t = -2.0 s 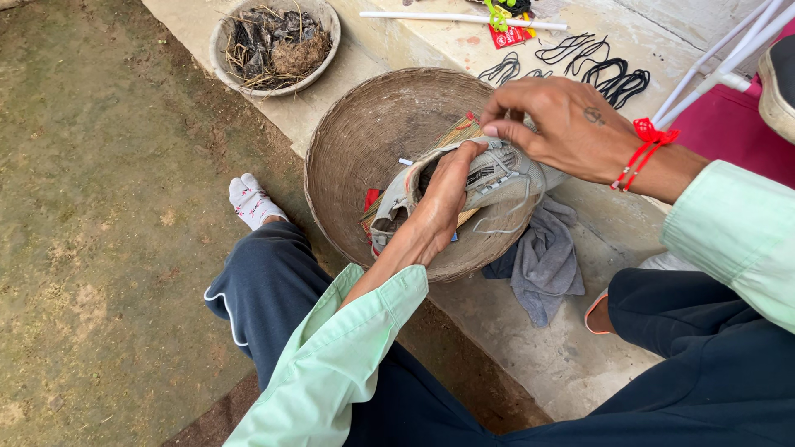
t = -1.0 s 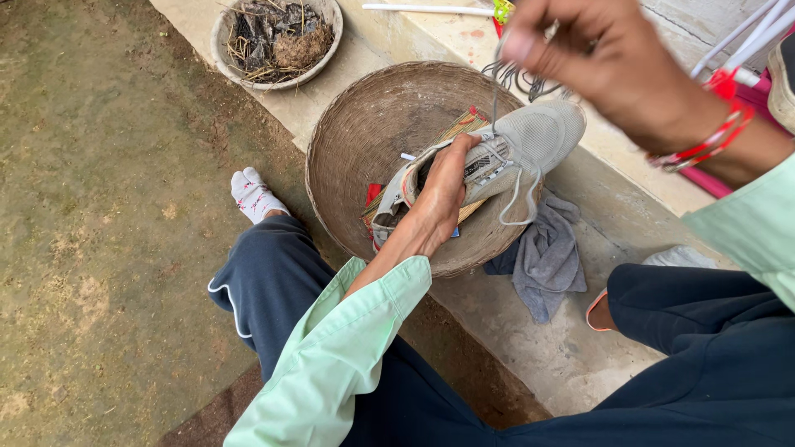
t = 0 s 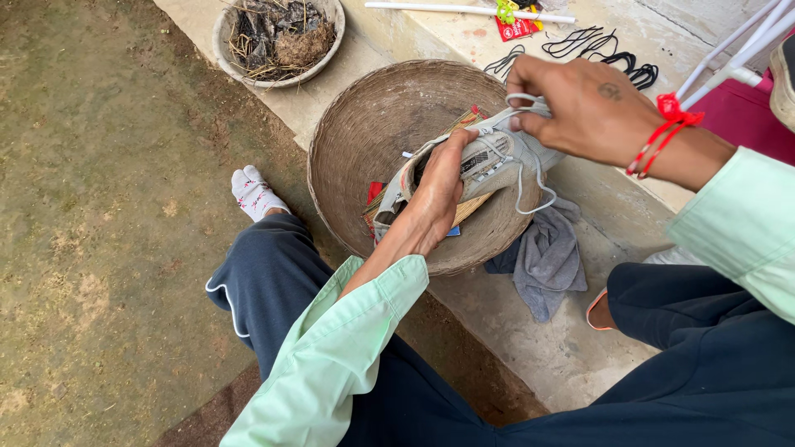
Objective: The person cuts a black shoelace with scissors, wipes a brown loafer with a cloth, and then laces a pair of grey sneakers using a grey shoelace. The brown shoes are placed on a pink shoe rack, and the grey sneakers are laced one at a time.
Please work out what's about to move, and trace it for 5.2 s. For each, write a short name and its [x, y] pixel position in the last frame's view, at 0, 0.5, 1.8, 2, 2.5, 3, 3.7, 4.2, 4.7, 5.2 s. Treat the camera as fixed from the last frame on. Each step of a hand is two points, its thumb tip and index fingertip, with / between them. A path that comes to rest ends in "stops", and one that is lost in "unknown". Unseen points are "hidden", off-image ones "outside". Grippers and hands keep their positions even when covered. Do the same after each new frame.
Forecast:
grey sneaker: [479, 161] [477, 162] [466, 165] [468, 161] [478, 157] [467, 152] [623, 155] [640, 169] [653, 182] [642, 177]
grey shoelace: [512, 139] [475, 105] [493, 185] [495, 185] [596, 160] [719, 160] outside [670, 222] [680, 212] [665, 216]
left hand: [468, 134]/[484, 136] [464, 139]/[483, 144] [460, 138]/[474, 140] [457, 138]/[473, 142] [456, 134]/[473, 137] [436, 119]/[461, 119] [600, 126]/[617, 127] [628, 140]/[646, 144] [644, 149]/[662, 162] [633, 154]/[641, 159]
right hand: [509, 123]/[523, 93] [509, 33]/[517, 37] [553, 117]/[534, 100] [573, 105]/[546, 86] [758, 43]/[761, 21] outside outside outside [757, 197]/[740, 138] [786, 178]/[779, 125]

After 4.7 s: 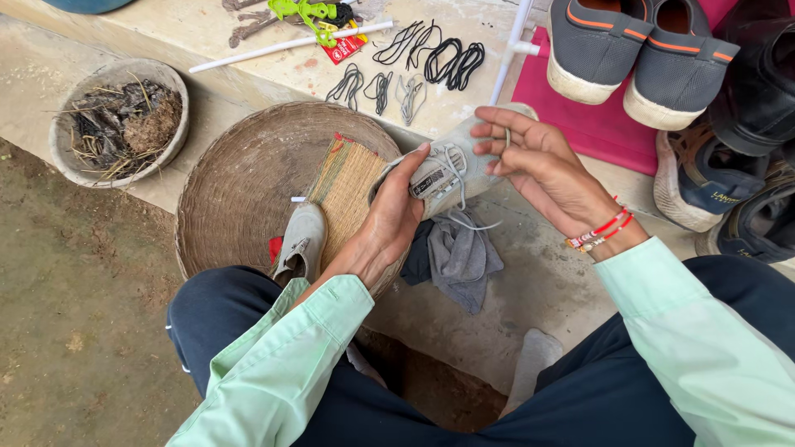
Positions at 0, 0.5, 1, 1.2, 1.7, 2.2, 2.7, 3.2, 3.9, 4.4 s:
grey sneaker: [445, 171] [437, 170] [431, 172] [429, 172] [431, 171] [432, 155] [439, 151] [435, 146] [439, 139] [441, 142]
grey shoelace: [462, 192] [450, 200] [443, 203] [441, 202] [439, 198] [444, 185] [431, 189] [419, 186] stops
left hand: [422, 149]/[447, 152] [417, 155]/[435, 154] [418, 171]/[423, 163] [415, 170]/[419, 162] [412, 170]/[419, 161] [413, 161]/[426, 154] [422, 160]/[425, 152] [415, 162]/[422, 149] [419, 161]/[421, 150] [422, 165]/[423, 152]
right hand: [502, 163]/[479, 119] [507, 144]/[496, 102] [501, 156]/[485, 111] [485, 158]/[475, 132] [482, 155]/[469, 152] [457, 180]/[457, 175] [431, 199]/[431, 203] [432, 207]/[430, 196] [442, 192]/[431, 197] [447, 185]/[434, 192]

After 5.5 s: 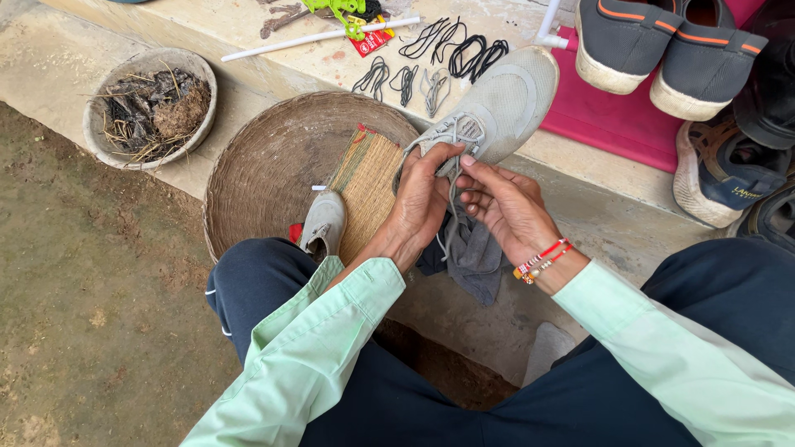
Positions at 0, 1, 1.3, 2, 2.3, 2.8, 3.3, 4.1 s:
grey sneaker: [477, 124] [475, 125] [474, 126] [473, 128] [471, 137] [469, 149] [470, 149] [459, 156]
grey shoelace: [457, 168] [463, 162] [463, 162] [465, 161] [469, 168] [472, 175] [468, 176] [546, 149]
right hand: [471, 166]/[465, 171] [465, 169]/[471, 149] [473, 153]/[476, 151] [486, 149]/[482, 150] [509, 134]/[505, 141] [536, 106]/[542, 92] [501, 169]/[510, 162] outside

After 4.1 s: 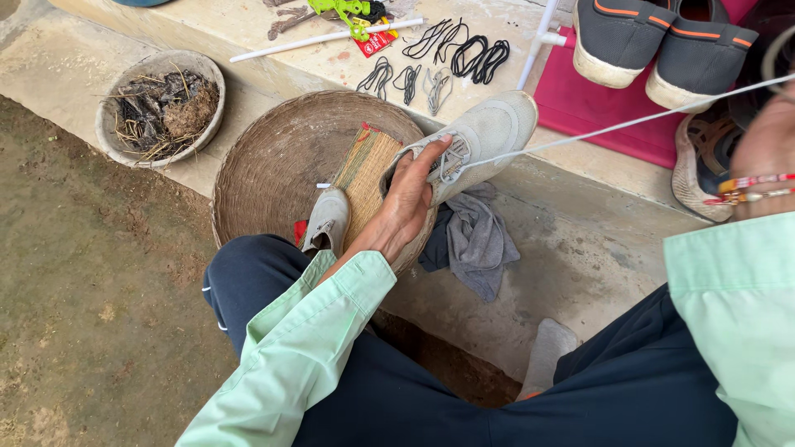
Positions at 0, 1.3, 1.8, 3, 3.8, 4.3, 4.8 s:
grey sneaker: [460, 151] [467, 163] [466, 170] [477, 180] [477, 180] [477, 162] [445, 131]
grey shoelace: [547, 145] [495, 182] [486, 183] [484, 187] [483, 188] [479, 190] [469, 169]
left hand: [443, 140]/[452, 142] [442, 143]/[462, 151] [449, 149]/[464, 152] [459, 155]/[472, 163] [469, 163]/[469, 166] [459, 153]/[463, 155] [418, 121]/[425, 122]
right hand: outside [560, 109]/[566, 70] [510, 155]/[505, 129] [496, 160]/[498, 151] [495, 156]/[496, 149] [500, 212]/[516, 209] [507, 226]/[519, 221]

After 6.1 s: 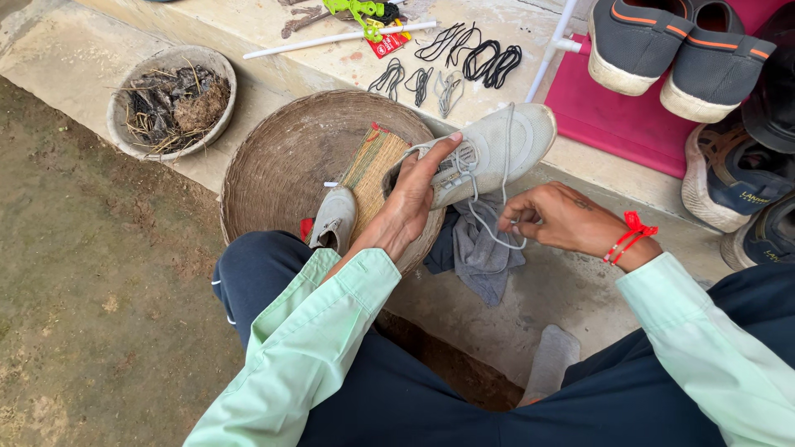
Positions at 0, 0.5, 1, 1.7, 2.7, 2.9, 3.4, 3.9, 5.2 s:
grey sneaker: [470, 161] [487, 173] [499, 189] [489, 181] [489, 182] [489, 183] [490, 186] [487, 192] [477, 169]
grey shoelace: [478, 205] [490, 198] [512, 223] [489, 190] [488, 193] [488, 194] [491, 197] [494, 203] [490, 171]
left hand: [454, 139]/[457, 145] [476, 151]/[473, 155] [485, 158]/[475, 167] [475, 156]/[478, 164] [477, 156]/[484, 166] [474, 156]/[482, 167] [476, 156]/[484, 173] [472, 151]/[495, 166] [446, 143]/[471, 150]
right hand: [519, 234]/[503, 228] [600, 111]/[592, 117] [561, 133]/[554, 105] [515, 170]/[514, 158] [519, 178]/[514, 164] [516, 174]/[510, 161] [503, 174]/[504, 160] [493, 172]/[496, 161] [527, 165]/[526, 165]

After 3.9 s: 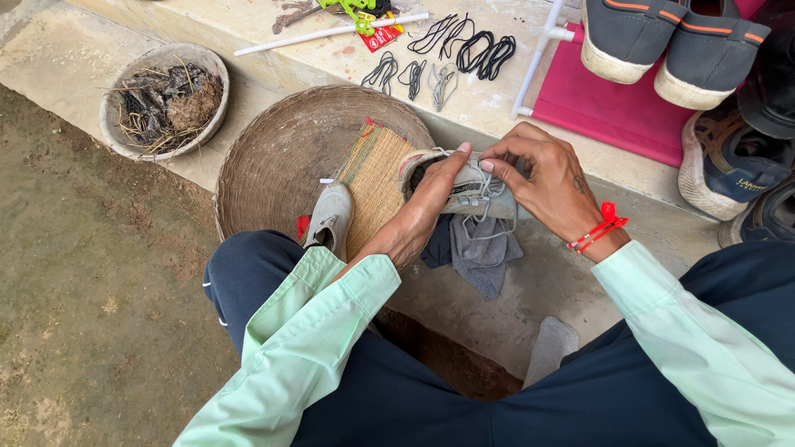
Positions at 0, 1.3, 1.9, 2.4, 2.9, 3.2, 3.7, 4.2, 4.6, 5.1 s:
grey sneaker: [478, 187] [468, 165] [463, 167] [467, 166] [473, 173] [471, 170] [466, 168] [463, 164] [467, 159] [463, 154]
grey shoelace: [484, 199] [480, 166] [555, 118] [560, 125] [558, 128] [556, 116] [550, 113] [517, 141] [464, 156] [468, 168]
left hand: [462, 146]/[486, 161] [436, 139]/[462, 146] [430, 143]/[455, 149] [432, 144]/[457, 150] [438, 145]/[460, 153] [436, 145]/[458, 154] [432, 145]/[454, 153] [428, 141]/[450, 148] [432, 141]/[455, 146] [433, 154]/[450, 148]
right hand: [483, 167]/[486, 156] [516, 160]/[515, 159] [757, 78]/[727, 112] [775, 71]/[754, 94] [745, 54]/[736, 65] [740, 53]/[737, 57] [738, 54]/[741, 51] [728, 78]/[724, 35] [539, 147]/[527, 121] [494, 168]/[497, 155]

